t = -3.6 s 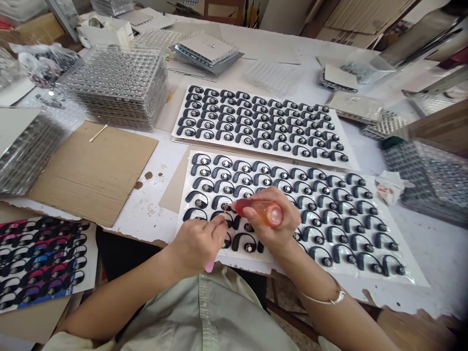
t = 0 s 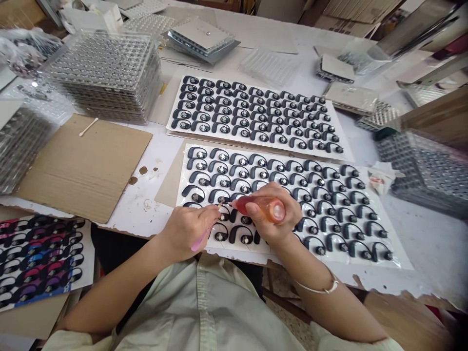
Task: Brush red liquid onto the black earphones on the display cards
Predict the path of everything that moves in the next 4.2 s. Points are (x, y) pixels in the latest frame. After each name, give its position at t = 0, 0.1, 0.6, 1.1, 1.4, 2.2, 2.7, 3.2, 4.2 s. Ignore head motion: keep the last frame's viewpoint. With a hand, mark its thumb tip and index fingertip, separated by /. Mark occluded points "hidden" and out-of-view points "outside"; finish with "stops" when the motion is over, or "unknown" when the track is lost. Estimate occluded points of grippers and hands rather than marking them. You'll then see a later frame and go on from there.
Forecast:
red liquid squeeze bottle: (261, 208) (261, 208) (259, 206) (256, 210) (254, 213) (274, 195) (287, 166) (255, 180) (252, 179)
small pink brush: (205, 232) (204, 230) (200, 224) (173, 208) (177, 212) (203, 182) (207, 210) (209, 215) (210, 217)
left hand: (210, 217)/(222, 215) (209, 216)/(222, 215) (212, 216)/(220, 212) (190, 196)/(190, 188) (194, 199)/(196, 191) (219, 178)/(223, 176) (219, 199)/(222, 200) (218, 200)/(217, 200) (219, 202)/(218, 201)
right hand: (246, 202)/(255, 198) (245, 202)/(255, 198) (245, 203)/(252, 197) (243, 206)/(253, 198) (238, 210)/(246, 202) (278, 184)/(275, 188) (285, 160)/(285, 154) (241, 176)/(249, 173) (240, 176)/(248, 172)

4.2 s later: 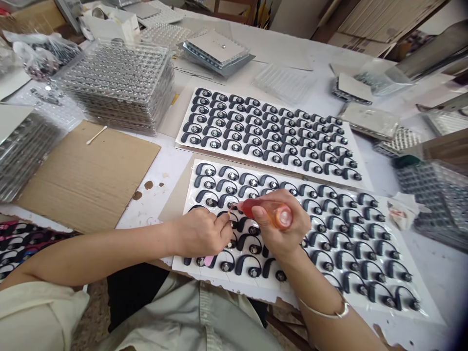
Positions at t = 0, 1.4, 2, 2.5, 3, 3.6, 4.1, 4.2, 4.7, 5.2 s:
red liquid squeeze bottle: (266, 212) (274, 215) (271, 216) (272, 216) (274, 216) (274, 218) (274, 220) (273, 220) (271, 220) (268, 221)
small pink brush: (216, 244) (214, 244) (214, 244) (213, 243) (213, 242) (206, 222) (202, 201) stops
left hand: (226, 228)/(224, 225) (226, 227)/(225, 225) (227, 227)/(225, 225) (225, 225)/(224, 226) (227, 225)/(225, 224) (220, 209)/(224, 211) (215, 195)/(222, 194) stops
right hand: (253, 206)/(262, 202) (257, 208)/(269, 204) (254, 208)/(267, 204) (256, 208)/(269, 205) (255, 209)/(268, 207) (256, 210)/(267, 208) (256, 212)/(268, 209) (255, 213)/(267, 209) (253, 213)/(264, 210) (251, 214)/(262, 209)

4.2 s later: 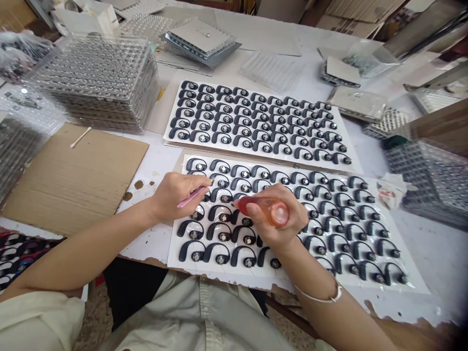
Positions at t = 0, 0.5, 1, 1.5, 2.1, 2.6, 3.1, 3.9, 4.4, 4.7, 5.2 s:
red liquid squeeze bottle: (263, 210) (260, 210) (258, 211) (258, 211) (256, 211) (303, 203) (353, 203) (420, 258) (302, 175) (254, 188) (245, 196)
small pink brush: (192, 197) (192, 194) (193, 195) (194, 198) (196, 204) (196, 207) (198, 200) (175, 198) (193, 238) (196, 239) (198, 239)
white card of black earphones: (287, 216) (287, 216) (287, 216) (287, 216) (287, 216) (287, 216) (287, 216) (284, 243) (283, 228) stops
left hand: (205, 189)/(210, 187) (204, 187)/(210, 186) (205, 189)/(210, 187) (205, 192)/(212, 190) (209, 199)/(215, 199) (209, 200)/(217, 201) (210, 194)/(216, 193) (197, 199)/(197, 195) (207, 219)/(212, 217) (208, 220)/(212, 217) (208, 223)/(211, 217)
right hand: (246, 204)/(257, 199) (243, 205)/(254, 200) (241, 205)/(251, 199) (240, 206)/(250, 200) (239, 206)/(249, 200) (310, 199)/(301, 200) (387, 175)/(362, 192) outside/(428, 258) (318, 162)/(293, 170) (246, 186)/(250, 178) (230, 193)/(237, 186)

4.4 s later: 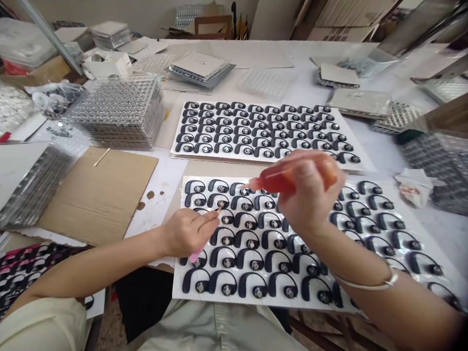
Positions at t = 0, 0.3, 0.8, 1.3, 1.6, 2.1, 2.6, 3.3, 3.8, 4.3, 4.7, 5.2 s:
red liquid squeeze bottle: (294, 175) (255, 192) (247, 200) (245, 203) (245, 204) (246, 204) (247, 204) (248, 206) (246, 205) (297, 144) (256, 223) (252, 222)
right hand: (304, 163)/(287, 172) (248, 190)/(251, 183) (234, 198)/(240, 190) (230, 201)/(237, 194) (229, 203)/(237, 194) (230, 203)/(239, 195) (231, 203)/(239, 195) (232, 203)/(239, 196) (230, 202)/(237, 197) (298, 127)/(295, 139) (245, 223)/(251, 207) (240, 222)/(245, 208)

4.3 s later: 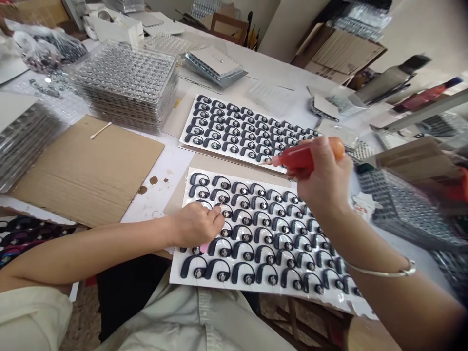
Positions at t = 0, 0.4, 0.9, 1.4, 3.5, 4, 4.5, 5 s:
red liquid squeeze bottle: (307, 155) (261, 219) stops
small pink brush: (210, 234) (209, 233) (210, 233) (209, 233) (205, 224) (204, 220) (202, 216) (201, 207)
right hand: (314, 140)/(305, 151) (247, 218)/(259, 204) (243, 216)/(252, 204) (243, 216)/(251, 204) (245, 218)/(252, 207) (244, 219)/(253, 208) (248, 214)/(255, 205) (248, 215)/(254, 205)

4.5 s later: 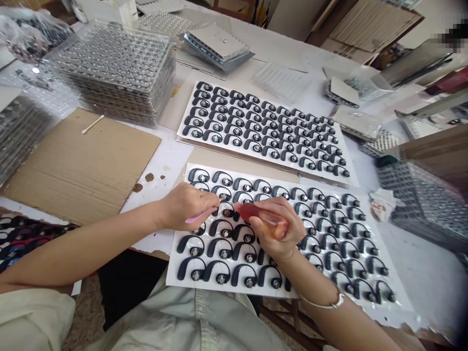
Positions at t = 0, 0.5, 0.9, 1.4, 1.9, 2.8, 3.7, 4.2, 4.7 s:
red liquid squeeze bottle: (263, 218) (262, 218) (259, 220) (254, 221) (253, 223) (410, 167) (259, 174) (256, 176) (255, 177)
small pink brush: (200, 215) (199, 206) (200, 198) (200, 197) (200, 197) (198, 200) (213, 217) stops
left hand: (212, 207)/(217, 209) (212, 204)/(218, 204) (214, 202)/(217, 202) (213, 200)/(217, 202) (213, 200)/(217, 201) (214, 202)/(218, 203) (224, 204)/(222, 199) stops
right hand: (251, 214)/(258, 205) (250, 215)/(257, 205) (247, 216)/(254, 206) (240, 221)/(248, 207) (239, 222)/(246, 209) (440, 148)/(401, 159) (245, 169)/(253, 165) (241, 173)/(250, 167) (239, 175)/(250, 168)

